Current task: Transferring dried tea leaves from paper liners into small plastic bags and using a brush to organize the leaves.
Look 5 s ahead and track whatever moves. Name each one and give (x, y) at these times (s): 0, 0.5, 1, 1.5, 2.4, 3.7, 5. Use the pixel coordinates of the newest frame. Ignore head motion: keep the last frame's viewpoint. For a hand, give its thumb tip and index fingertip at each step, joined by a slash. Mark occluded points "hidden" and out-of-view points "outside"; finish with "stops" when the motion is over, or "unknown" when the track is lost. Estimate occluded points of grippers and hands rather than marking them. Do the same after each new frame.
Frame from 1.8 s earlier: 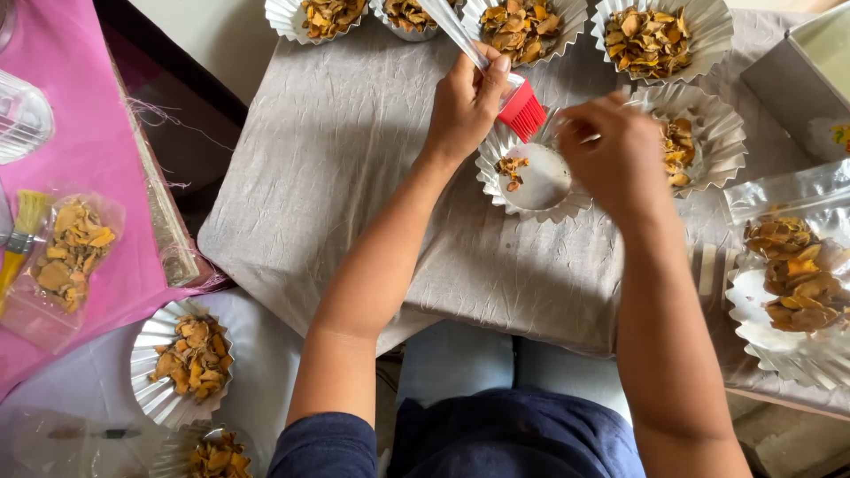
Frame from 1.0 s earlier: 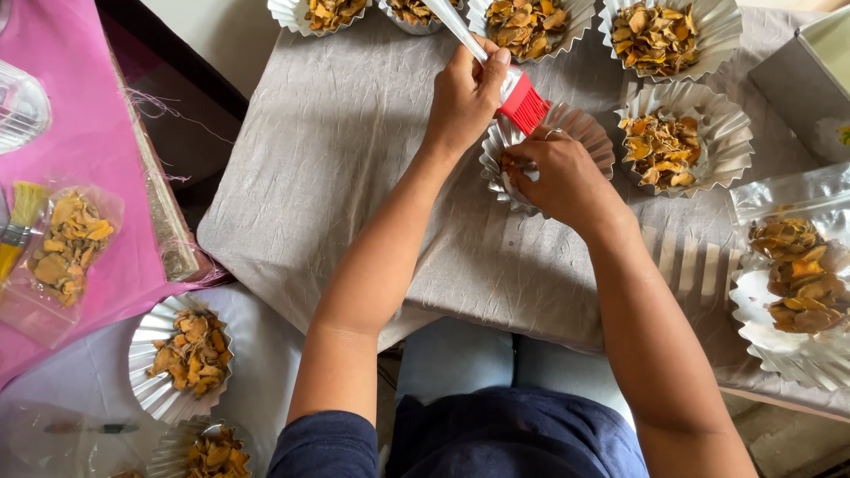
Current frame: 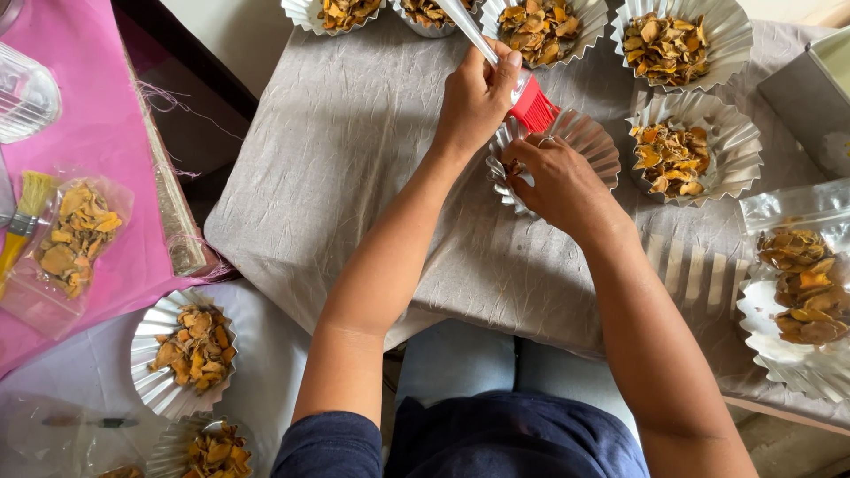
red silicone brush with clear handle: (513, 80) (515, 82) (515, 74) (533, 78) (562, 98) (510, 85) (502, 77)
left hand: (517, 59)/(512, 66) (520, 58)/(514, 67) (519, 51)/(515, 61) (534, 62)/(535, 63) (591, 114)/(576, 117) (514, 56)/(507, 73) (499, 45)/(496, 56)
right hand: (507, 176)/(505, 160) (515, 173)/(508, 170) (545, 168)/(536, 155) (597, 122)/(597, 114) (606, 139)/(618, 123) (548, 160)/(544, 170) (528, 156)/(521, 145)

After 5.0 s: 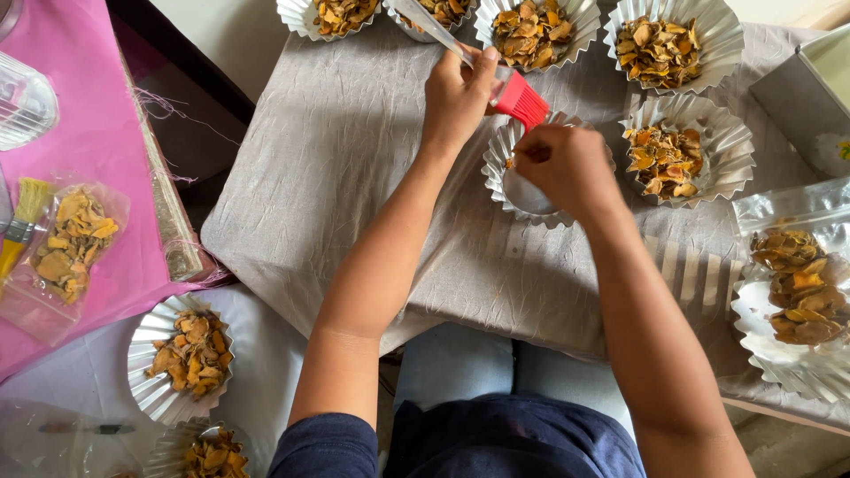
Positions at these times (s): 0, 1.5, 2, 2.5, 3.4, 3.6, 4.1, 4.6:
right hand: (521, 160)/(514, 150) (538, 158)/(524, 158) (539, 155)/(515, 146) (525, 161)/(521, 158) (511, 177)/(516, 166) (517, 168)/(515, 173) (542, 150)/(537, 142) (653, 128)/(653, 116)

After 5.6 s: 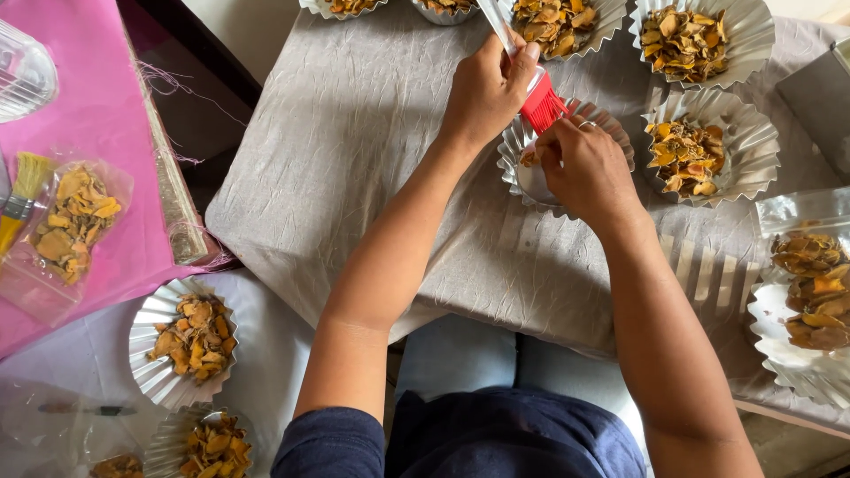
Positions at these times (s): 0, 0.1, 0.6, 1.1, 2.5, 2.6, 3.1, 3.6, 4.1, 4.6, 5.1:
red silicone brush with clear handle: (526, 73) (524, 70) (526, 71) (526, 70) outside outside outside outside stops
nearly empty fluted tin: (563, 157) (563, 157) (563, 157) (563, 157) (563, 157) (563, 157) (557, 159) (566, 159) (622, 343) (472, 394) (310, 424)
left hand: (533, 50)/(526, 60) (534, 49)/(527, 59) (536, 50)/(527, 58) (534, 45)/(528, 54) outside outside outside (512, 155)/(525, 112) (569, 300)/(599, 270) (455, 320)/(501, 326) (311, 399)/(336, 418)
right hand: (551, 145)/(547, 153) (533, 149)/(540, 139) (536, 163)/(542, 176) (720, 132)/(695, 112) (531, 162)/(547, 160) (530, 161)/(545, 157) (549, 146)/(564, 137) (615, 146)/(618, 140) (671, 358)/(684, 311) (646, 418)/(635, 362) (643, 421)/(634, 367)

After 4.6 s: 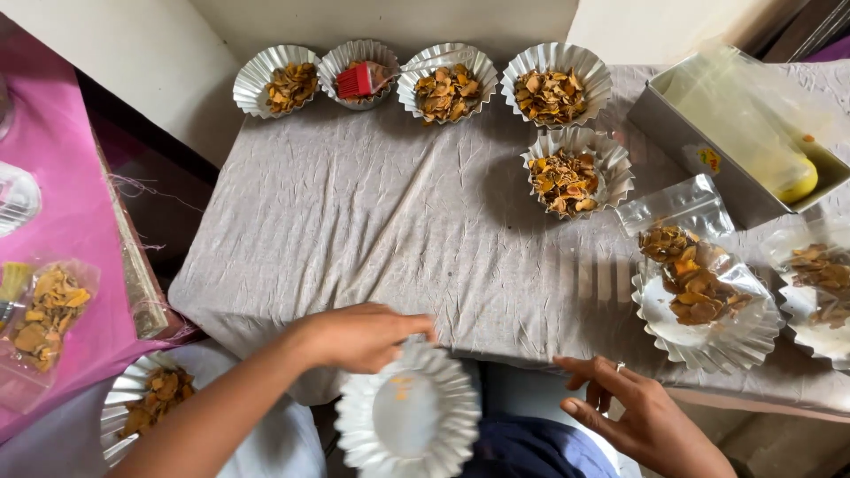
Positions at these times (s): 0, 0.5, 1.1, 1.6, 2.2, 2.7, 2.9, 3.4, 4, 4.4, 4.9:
nearly empty fluted tin: (406, 412) (270, 471) hidden hidden hidden hidden hidden hidden hidden hidden hidden
wide fluted tin of dried slices: (150, 404) (150, 404) (150, 404) (150, 404) (153, 406) (170, 391) (207, 331) (266, 182) (266, 153) stops
small fluted tin of dried slices: outside outside outside outside outside outside hidden hidden hidden outside (287, 255)
left hand: (382, 346)/(428, 347) (270, 446)/(296, 462) outside outside (223, 407)/(205, 427) (206, 424)/(212, 417) (234, 357)/(235, 354) (312, 220)/(298, 226) (237, 462)/outside outside (334, 297)/(328, 296)
right hand: (568, 411)/(555, 361) (577, 418)/(563, 369) (543, 422)/(533, 386) (537, 426)/(526, 390) (541, 424)/(533, 389) (534, 426)/(526, 394) (536, 435)/(527, 404) (546, 429)/(537, 398) (543, 421)/(534, 392) (536, 420)/(529, 391) (542, 427)/(534, 396)

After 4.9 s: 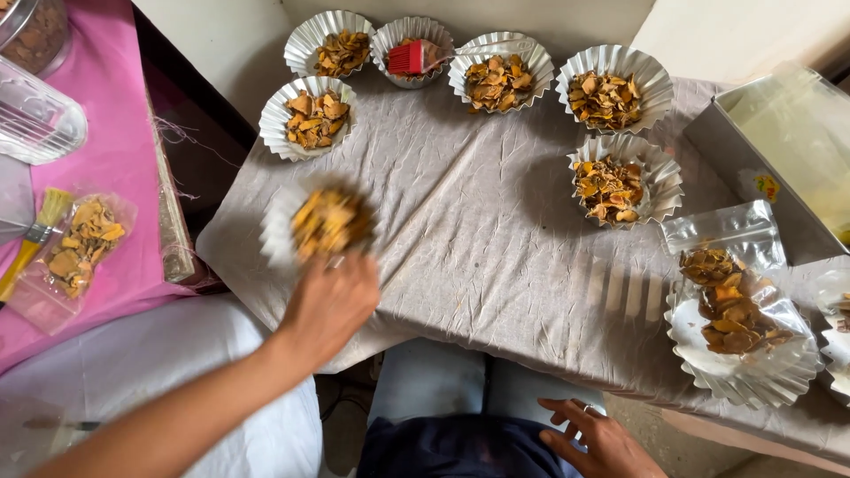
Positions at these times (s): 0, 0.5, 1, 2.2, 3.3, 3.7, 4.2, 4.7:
small fluted tin of dried slices: (319, 223) (401, 119) stops
crimped fluted tin of dried slices: (624, 179) (624, 179) (622, 183) (547, 164) stops
shallow fluted tin: (742, 343) (742, 343) (742, 343) (641, 451) (235, 432) (149, 407) (141, 402) hidden
clear zip bag filled with dried slices: (728, 281) (728, 281) (728, 281) (627, 413) (206, 412) (138, 380) (132, 375) hidden
left hand: (355, 273)/(350, 270) (405, 163)/(422, 133) (582, 224)/(581, 194) (620, 445)/(631, 404) (230, 453)/(250, 436) (150, 410)/(180, 395) (121, 400)/(125, 388) (204, 384)/(226, 323)
right hand: (542, 435)/(537, 403) (550, 440)/(544, 409) (601, 433)/(590, 398) (644, 473)/(673, 389) (463, 477)/(451, 442) outside/(455, 444) (492, 455)/(483, 415) (510, 454)/(498, 417)

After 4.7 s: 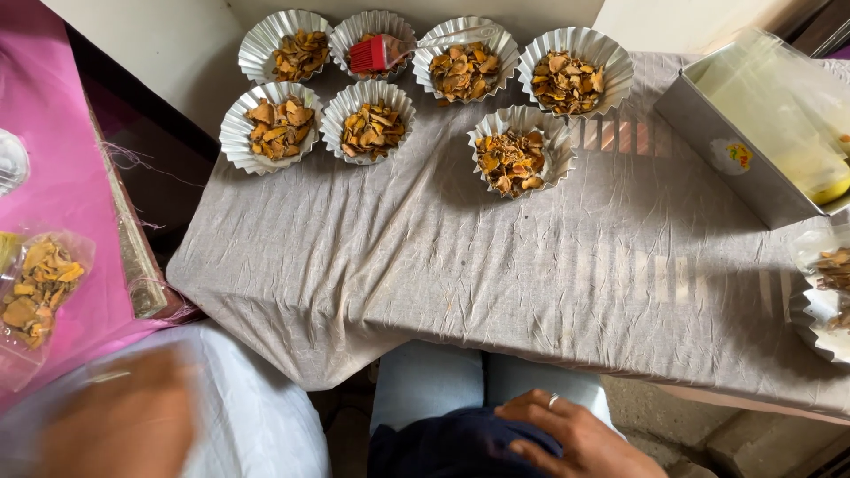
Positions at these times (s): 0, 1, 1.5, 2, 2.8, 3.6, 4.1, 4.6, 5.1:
crimped fluted tin of dried slices: (521, 151) (523, 150) (523, 151) (505, 148) (501, 141) (501, 141) (501, 141) (501, 141) (512, 167)
empty clear plastic bag: hidden hidden (833, 106) (782, 78) (544, 167) (592, 180) (577, 185) (593, 154) (588, 156)
left hand: (188, 421)/(204, 352) (523, 202)/(514, 181) (522, 206)/(514, 192) (511, 202)/(509, 192) (530, 152)/(538, 130) (542, 200)/(570, 176) (534, 193)/(558, 191) (506, 146)/(513, 141) (524, 218)/(517, 226)
right hand: (513, 449)/(498, 412) (761, 173)/(800, 128) (783, 130)/(813, 136) outside/(838, 120) (514, 215)/(571, 107) (510, 236)/(578, 117) (532, 222)/(566, 137) (572, 184)/(597, 120) (568, 181)/(586, 125)

